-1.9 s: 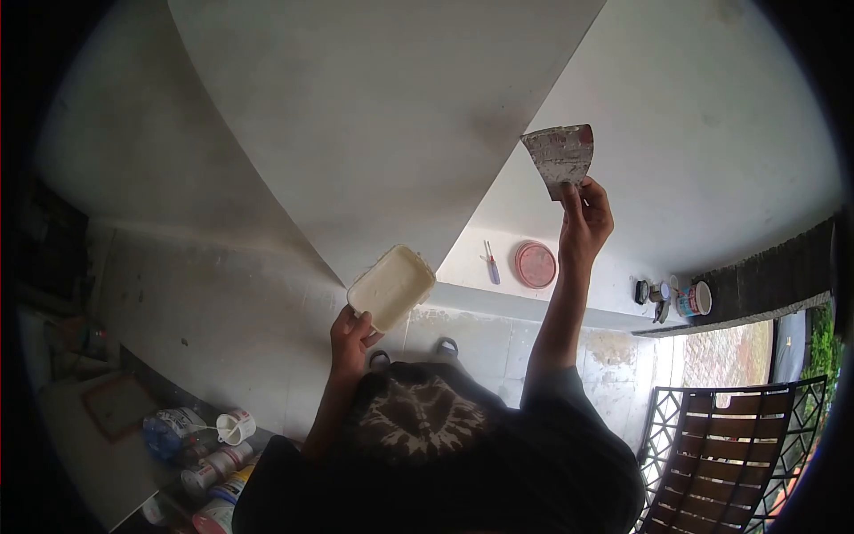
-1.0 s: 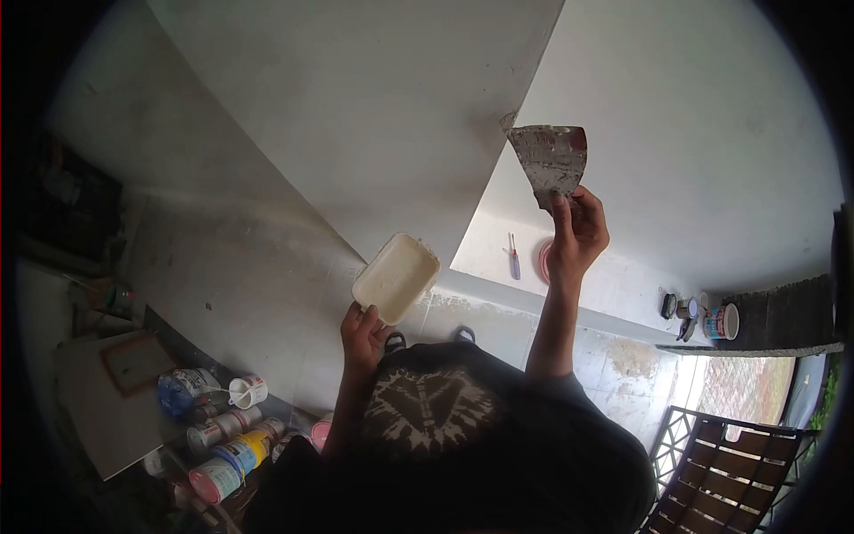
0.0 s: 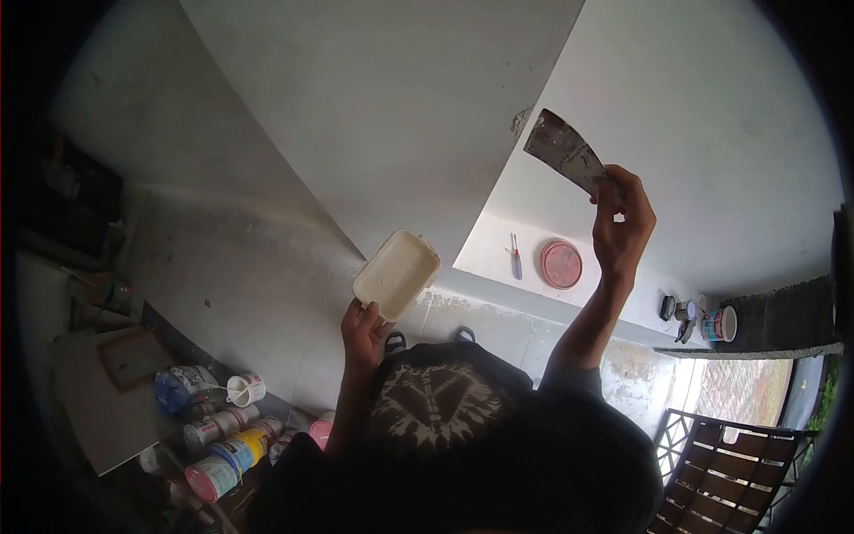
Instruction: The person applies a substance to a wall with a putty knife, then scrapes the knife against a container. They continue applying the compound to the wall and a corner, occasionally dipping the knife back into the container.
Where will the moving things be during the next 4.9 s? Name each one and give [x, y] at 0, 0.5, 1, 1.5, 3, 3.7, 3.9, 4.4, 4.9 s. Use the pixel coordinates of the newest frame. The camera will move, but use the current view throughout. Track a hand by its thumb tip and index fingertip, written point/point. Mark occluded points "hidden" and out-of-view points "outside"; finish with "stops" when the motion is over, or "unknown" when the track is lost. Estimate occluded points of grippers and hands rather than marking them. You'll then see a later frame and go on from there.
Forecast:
worn metal putty knife: [567, 152] [540, 181] [551, 160] [543, 172] [544, 164] [547, 186] [547, 189] [558, 154] [553, 152]
cream rectangular plastic container: [396, 275] [393, 277] [384, 277] [381, 278] [373, 281] stops
left hand: [371, 303]/[373, 289] [369, 305]/[372, 291] [360, 305]/[361, 288] [355, 307]/[357, 290] [348, 309]/[352, 293] [345, 306]/[347, 291] stops
right hand: [601, 180]/[603, 170] [539, 216]/[540, 209] [554, 191]/[550, 187] [539, 202]/[541, 200] [542, 195]/[542, 192] [544, 231]/[555, 228] [563, 232]/[570, 229] [596, 182]/[599, 182] [586, 180]/[588, 178]

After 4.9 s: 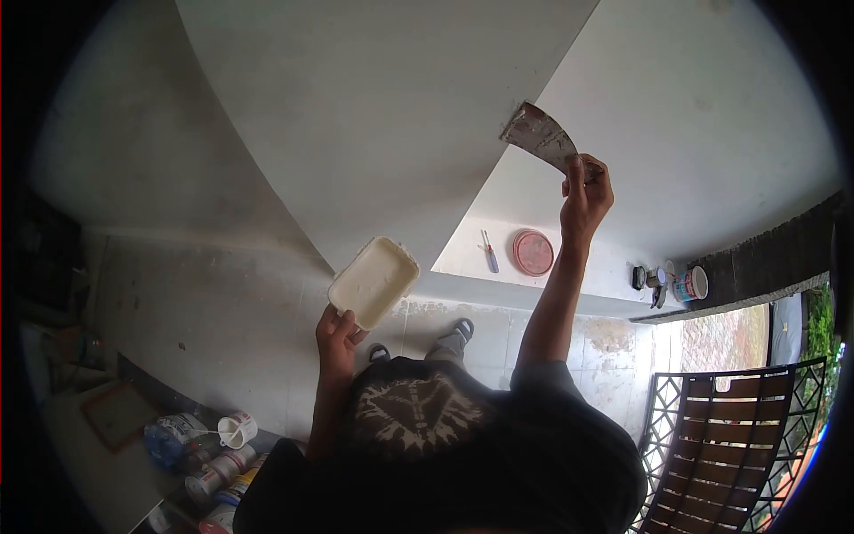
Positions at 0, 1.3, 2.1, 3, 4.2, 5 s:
worn metal putty knife: [542, 139] [519, 158] [525, 145] [506, 167] [522, 172] [520, 177]
cream rectangular plastic container: [374, 283] [367, 287] hidden [351, 297] stops
right hand: [573, 159]/[573, 158] [521, 179]/[514, 172] [524, 161]/[513, 153] [503, 180]/[494, 177] [518, 189]/[506, 186] [520, 194]/[508, 194]

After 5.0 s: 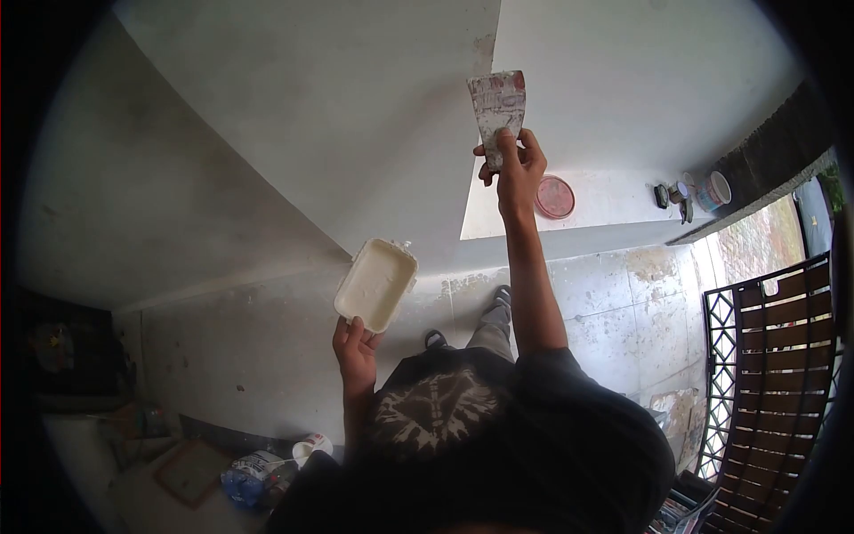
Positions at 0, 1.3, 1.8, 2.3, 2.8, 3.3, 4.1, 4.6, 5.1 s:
worn metal putty knife: [499, 113] [501, 73] [503, 90] [515, 136] [506, 157] [488, 136] [487, 105] [520, 81] [520, 83]
cream rectangular plastic container: [375, 286] [377, 288] [377, 289] [376, 289] [370, 288] [385, 282] [402, 276] [394, 271] [393, 269]
left hand: [355, 318]/[355, 299] [359, 324]/[357, 304] [356, 322]/[357, 305] [356, 322]/[356, 303] [348, 322]/[348, 302] [370, 318]/[371, 302] [414, 310]/[393, 299] [397, 304]/[383, 293] [386, 306]/[376, 293]
right hand: [504, 129]/[494, 134] [504, 89]/[491, 95] [509, 110]/[492, 123] [523, 154]/[511, 160] [518, 167]/[506, 174] [504, 143]/[493, 152] [505, 112]/[500, 126] [541, 103]/[531, 97] [534, 101]/[534, 89]

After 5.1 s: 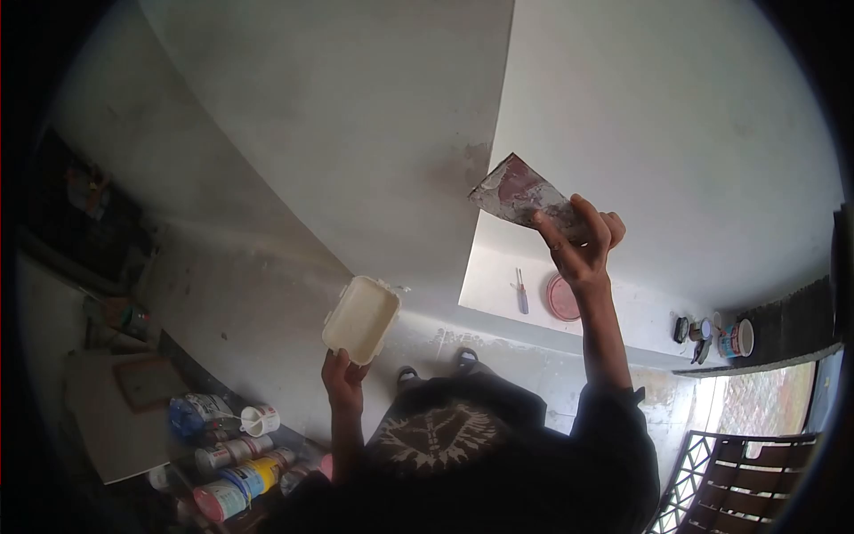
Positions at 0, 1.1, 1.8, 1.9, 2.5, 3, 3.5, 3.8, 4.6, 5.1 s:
worn metal putty knife: [527, 199] [546, 139] [485, 210] [492, 190] [507, 205] [523, 181] [526, 215] [537, 191] [525, 211] [527, 204]
cream rectangular plastic container: [362, 320] [350, 323] [342, 317] [338, 316] [338, 317] [341, 320] stops
left hand: [339, 350]/[340, 333] [333, 352]/[336, 339] [318, 344]/[324, 329] [313, 342]/[320, 327] [311, 343]/[318, 327] [314, 344]/[322, 328] stops
right hand: [540, 221]/[533, 214] [577, 163]/[590, 156] [476, 254]/[465, 250] [476, 233]/[462, 231] [497, 231]/[479, 239] [514, 215]/[496, 224] [522, 248]/[507, 267] [541, 220]/[520, 237] [526, 240]/[504, 258] [524, 227]/[506, 248]

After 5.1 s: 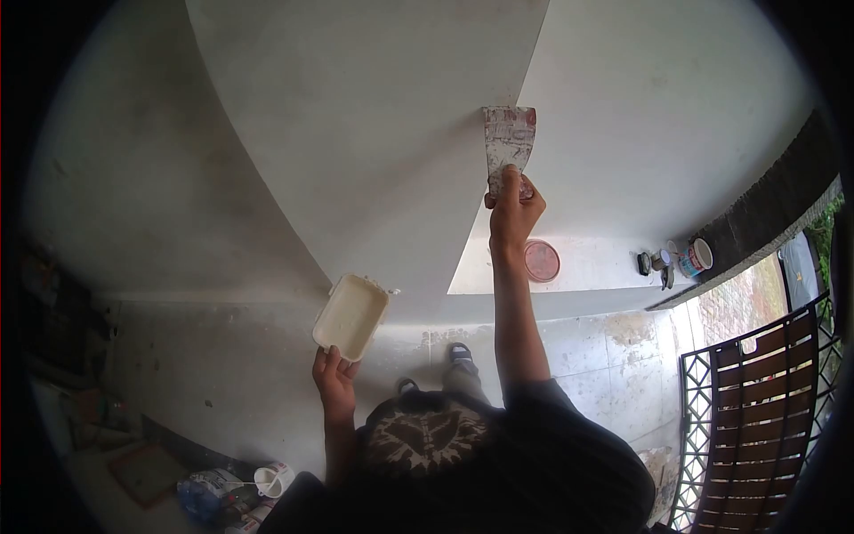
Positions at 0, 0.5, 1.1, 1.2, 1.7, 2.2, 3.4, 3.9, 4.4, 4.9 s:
worn metal putty knife: [507, 147] [501, 187] [504, 192] [517, 175] [497, 185] [500, 220] [507, 184] [512, 171] [542, 172] [505, 160]
right hand: [509, 166]/[499, 187] [505, 202]/[493, 217] [508, 206]/[495, 221] [521, 195]/[507, 212] [497, 200]/[489, 215] [497, 241]/[485, 254] [505, 205]/[491, 217] [507, 194]/[493, 201] [527, 205]/[541, 177] [494, 188]/[509, 158]

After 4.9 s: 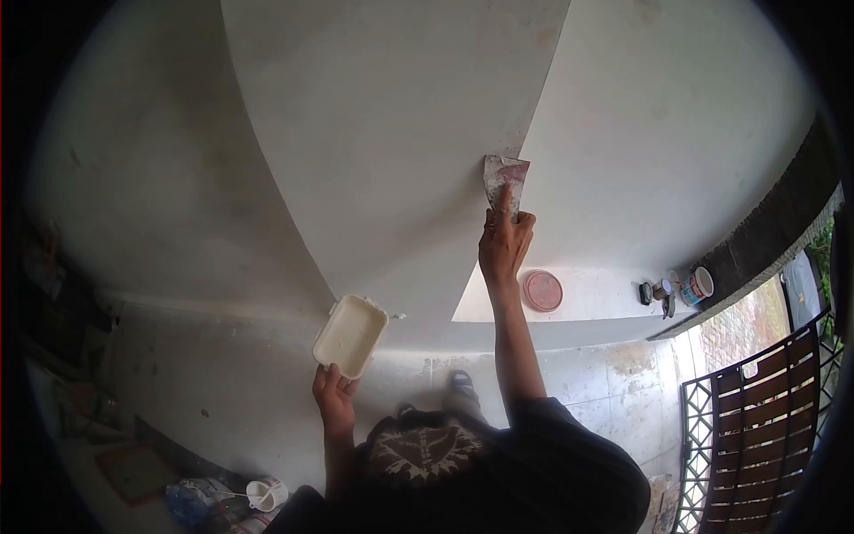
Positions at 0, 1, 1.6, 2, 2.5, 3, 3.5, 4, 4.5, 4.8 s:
worn metal putty knife: [504, 187] [510, 180] [526, 227] [512, 218] [511, 214] [511, 212] [511, 207] [526, 195] [538, 188] [525, 189]
right hand: [493, 215]/[507, 185] [509, 218]/[515, 183] [533, 244]/[525, 257] [523, 233]/[521, 242] [523, 228]/[528, 243] [524, 225]/[523, 238] [526, 221]/[527, 232] [532, 231]/[541, 197] [539, 218]/[564, 187] [546, 207]/[552, 204]

